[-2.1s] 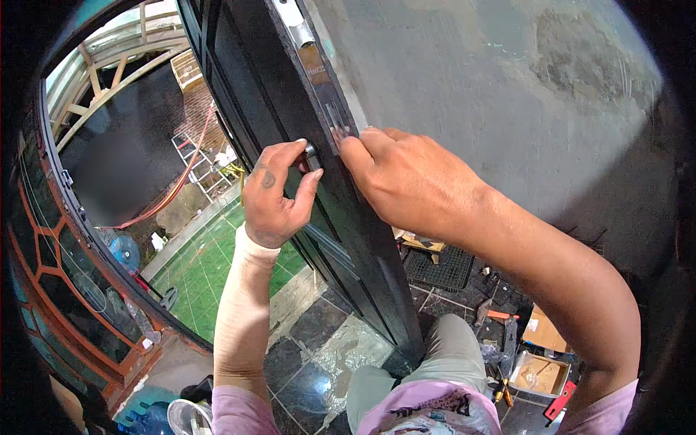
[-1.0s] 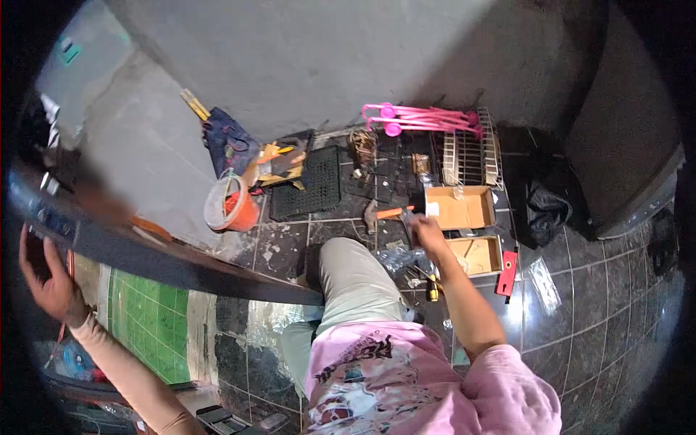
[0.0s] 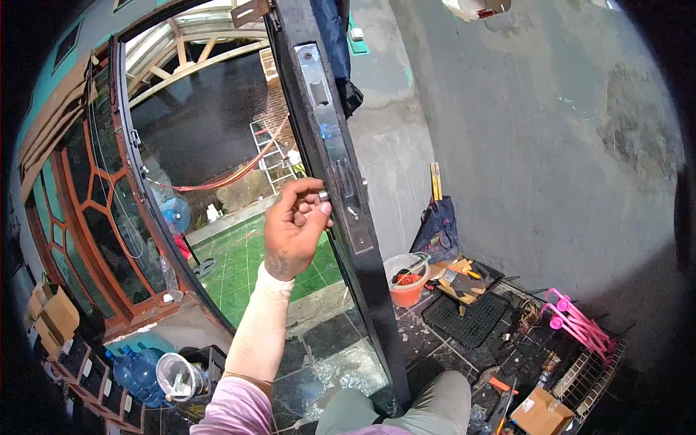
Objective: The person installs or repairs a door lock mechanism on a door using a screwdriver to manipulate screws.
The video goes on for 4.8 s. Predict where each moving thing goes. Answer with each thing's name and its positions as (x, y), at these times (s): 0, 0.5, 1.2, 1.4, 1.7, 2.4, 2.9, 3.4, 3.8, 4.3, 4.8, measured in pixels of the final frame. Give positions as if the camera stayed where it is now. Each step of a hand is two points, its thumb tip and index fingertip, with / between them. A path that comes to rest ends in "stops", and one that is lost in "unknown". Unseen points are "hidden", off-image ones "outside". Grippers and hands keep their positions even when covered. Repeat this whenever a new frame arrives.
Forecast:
black panelled door: (332, 185) (316, 175) (309, 176) (308, 177) (302, 178) (295, 181) (291, 184) (293, 179) (294, 179) (298, 178) (300, 171)
long screwdriver with amber handle: hidden (495, 289) (468, 280) (471, 284) (466, 294) (469, 291) (449, 270) (477, 294) (446, 274) (455, 296) (432, 270)
long metal screw: (352, 212) (352, 212) (369, 214) (367, 214) (367, 214) (364, 214) (336, 212) (347, 212) (318, 208) (331, 209) (337, 204)
left hand: (325, 208)/(321, 185) (332, 203)/(328, 189) (335, 205)/(330, 187) (336, 205)/(331, 189) (336, 206)/(329, 191) (329, 202)/(324, 189) (325, 204)/(319, 191) (327, 203)/(316, 188) (328, 201)/(314, 185) (330, 201)/(319, 186) (336, 193)/(327, 186)
right hand: (499, 432)/(502, 431) (514, 334)/(525, 318) (509, 344)/(518, 316) (508, 345)/(515, 316) (500, 350)/(513, 324) (498, 363)/(503, 331) (464, 341)/(495, 280) (489, 336)/(529, 342) (430, 318)/(513, 309) (439, 348)/(505, 329) (448, 321)/(432, 261)

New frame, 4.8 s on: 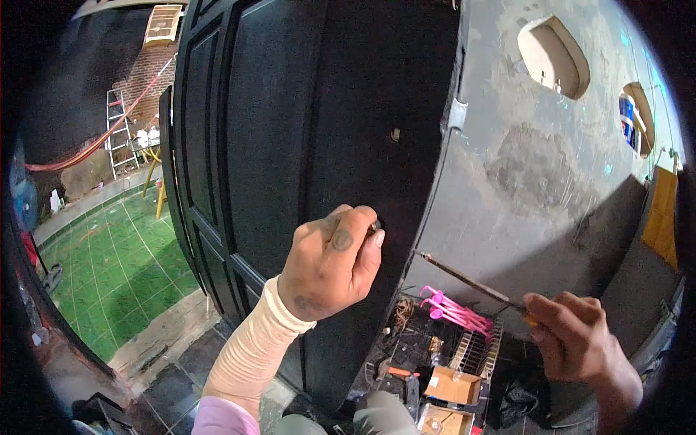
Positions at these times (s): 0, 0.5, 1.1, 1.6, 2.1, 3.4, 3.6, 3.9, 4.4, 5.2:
black panelled door: (304, 185) (335, 185) (340, 191) (339, 189) (336, 193) (351, 189) (348, 188) (344, 189) stops
long screwdriver with amber handle: (509, 302) (516, 290) (518, 283) (518, 284) (520, 287) (514, 269) stops
metal lock cylinder with key: (376, 225) (385, 220) (382, 222) (389, 217) (390, 217) (396, 212) (396, 212) (394, 213) stops
long metal screw: (416, 252) (430, 245) (430, 247) (433, 243) (438, 245) (437, 235) (435, 234) (437, 237) (432, 240) (433, 242)
left hand: (375, 229)/(374, 220) (384, 226)/(383, 217) (381, 226)/(379, 215) (388, 219)/(387, 208) (387, 221)/(386, 210) (395, 222)/(394, 206) (392, 223)/(394, 205) (389, 221)/(392, 207) stops
right hand: (530, 329)/(529, 297) (534, 315)/(539, 290) (539, 310)/(538, 286) (543, 293)/(533, 280) (547, 298)/(537, 282) (537, 291)/(537, 265) (542, 284)/(535, 267) (537, 305)/(533, 280) (543, 285)/(542, 257) (546, 290)/(548, 273)

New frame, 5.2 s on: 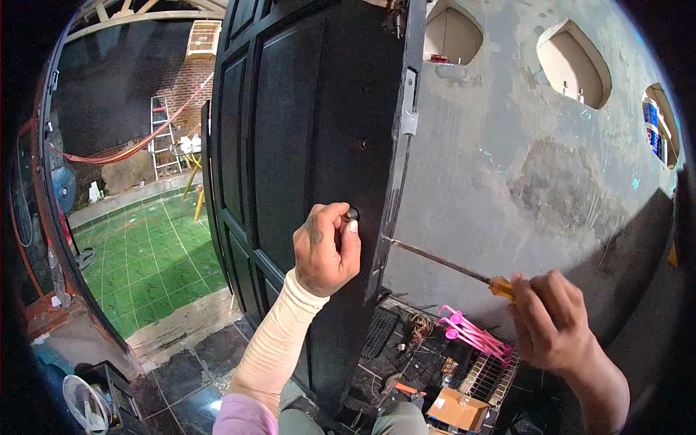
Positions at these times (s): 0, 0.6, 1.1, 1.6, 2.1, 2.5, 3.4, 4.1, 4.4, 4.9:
left hand: (349, 219)/(345, 205) (342, 223)/(341, 211) (348, 224)/(346, 212) (346, 224)/(344, 211) (345, 225)/(344, 211) (344, 225)/(343, 211) (346, 229)/(346, 210) (345, 233)/(348, 211) (346, 232)/(349, 208) (351, 232)/(351, 209)
right hand: (518, 303)/(514, 281) (511, 294)/(512, 287) (501, 329)/(513, 296) (520, 322)/(533, 305) (533, 304)/(534, 301) (523, 315)/(532, 301) (524, 312)/(529, 304) (519, 313)/(529, 305) (527, 307)/(533, 302) (526, 303)/(535, 293)

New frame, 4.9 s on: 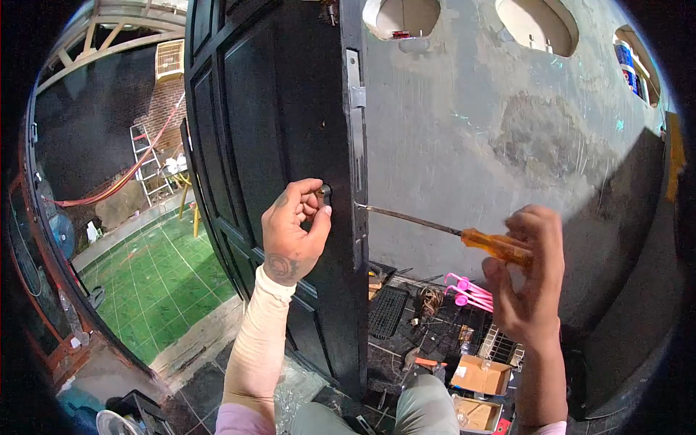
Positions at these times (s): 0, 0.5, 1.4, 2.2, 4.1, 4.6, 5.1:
black panelled door: (283, 174) (286, 172) (283, 171) (281, 174) (346, 292) (332, 294) (320, 297)
long screwdriver with amber handle: (452, 231) (453, 235) (449, 242) (451, 237) (427, 411) (424, 392) (420, 370)
left hand: (326, 208)/(321, 187) (322, 208)/(324, 183) (319, 209)/(319, 187) (319, 210)/(320, 187) (323, 192)/(316, 170) unknown
right hand: (502, 245)/(509, 233) (497, 251)/(507, 240) (498, 264)/(507, 250) (511, 237)/(511, 250) (441, 387)/(442, 389) unknown

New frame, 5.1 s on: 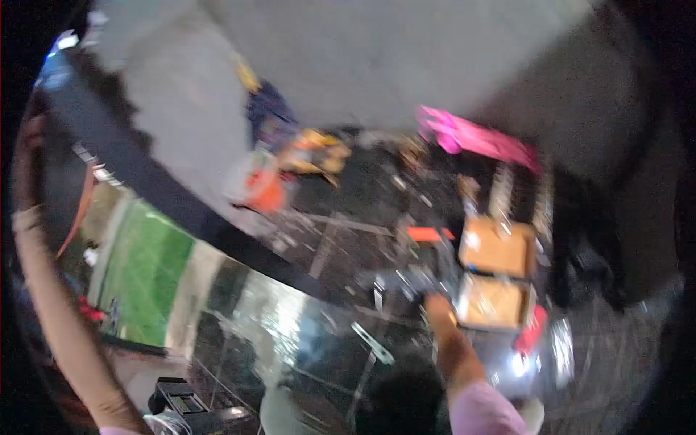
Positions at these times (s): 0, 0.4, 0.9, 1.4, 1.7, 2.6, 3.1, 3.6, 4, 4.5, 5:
long screwdriver with amber handle: (397, 258) (378, 226) (35, 149) (47, 97) hidden hidden hidden hidden hidden (39, 111) hidden
right hand: (428, 304)/(429, 302) (373, 230)/(375, 223) unknown

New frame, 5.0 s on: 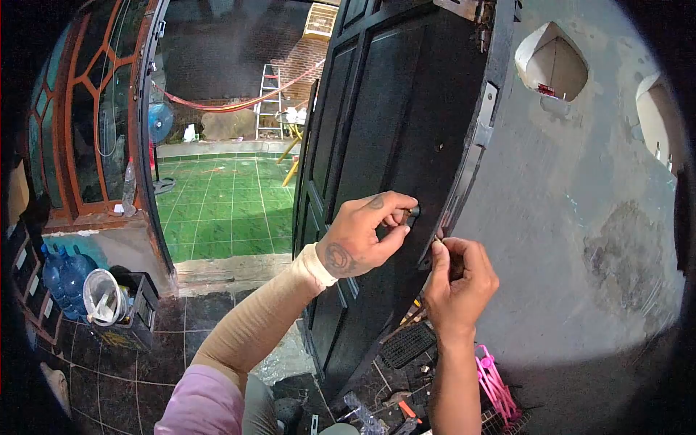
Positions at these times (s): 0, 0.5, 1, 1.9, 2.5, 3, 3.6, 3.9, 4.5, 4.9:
long screwdriver with amber handle: (419, 301) (426, 302) (432, 327) (437, 331) (437, 332) (436, 334) (437, 332) (434, 331) hidden hidden

